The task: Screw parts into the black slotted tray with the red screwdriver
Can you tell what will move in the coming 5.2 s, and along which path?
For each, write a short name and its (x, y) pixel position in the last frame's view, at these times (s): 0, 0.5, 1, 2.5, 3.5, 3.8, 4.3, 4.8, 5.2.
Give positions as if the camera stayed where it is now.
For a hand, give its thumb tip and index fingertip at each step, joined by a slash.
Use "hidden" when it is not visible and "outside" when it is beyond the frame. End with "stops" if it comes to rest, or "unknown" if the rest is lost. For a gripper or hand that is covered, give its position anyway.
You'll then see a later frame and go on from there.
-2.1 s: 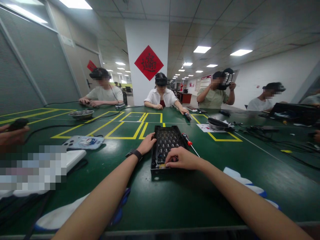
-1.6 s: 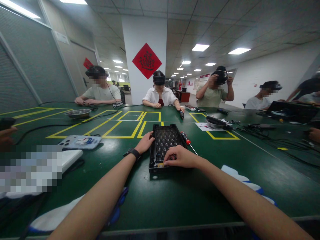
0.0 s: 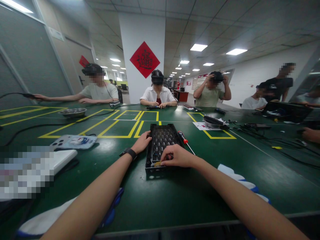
right hand: (163, 165)/(162, 162) (163, 166)/(162, 163) (164, 166)/(163, 163) (164, 165)/(163, 162) (164, 165)/(163, 162) (164, 165)/(162, 162) (164, 145)/(163, 149) (160, 156)/(159, 154) (162, 155)/(162, 155)

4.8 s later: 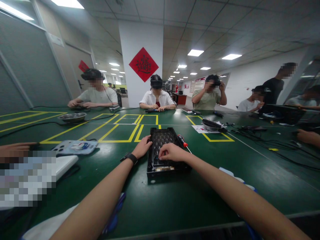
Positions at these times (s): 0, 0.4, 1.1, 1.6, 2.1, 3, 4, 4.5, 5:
right hand: (161, 160)/(160, 159) (163, 160)/(162, 159) (162, 157)/(161, 156) (160, 162)/(158, 159) (156, 166)/(155, 167) (159, 150)/(158, 152) (165, 155)/(165, 154) (169, 163)/(167, 162) (169, 163)/(167, 164)

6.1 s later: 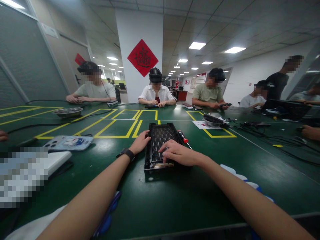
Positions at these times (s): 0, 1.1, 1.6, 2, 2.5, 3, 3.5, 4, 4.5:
right hand: (165, 156)/(164, 164) (169, 145)/(168, 158) (168, 146)/(167, 158) (160, 140)/(161, 140) (156, 134)/(157, 136) (171, 155)/(170, 152) (174, 160)/(172, 159) (172, 162)/(172, 162) (171, 155)/(171, 155)

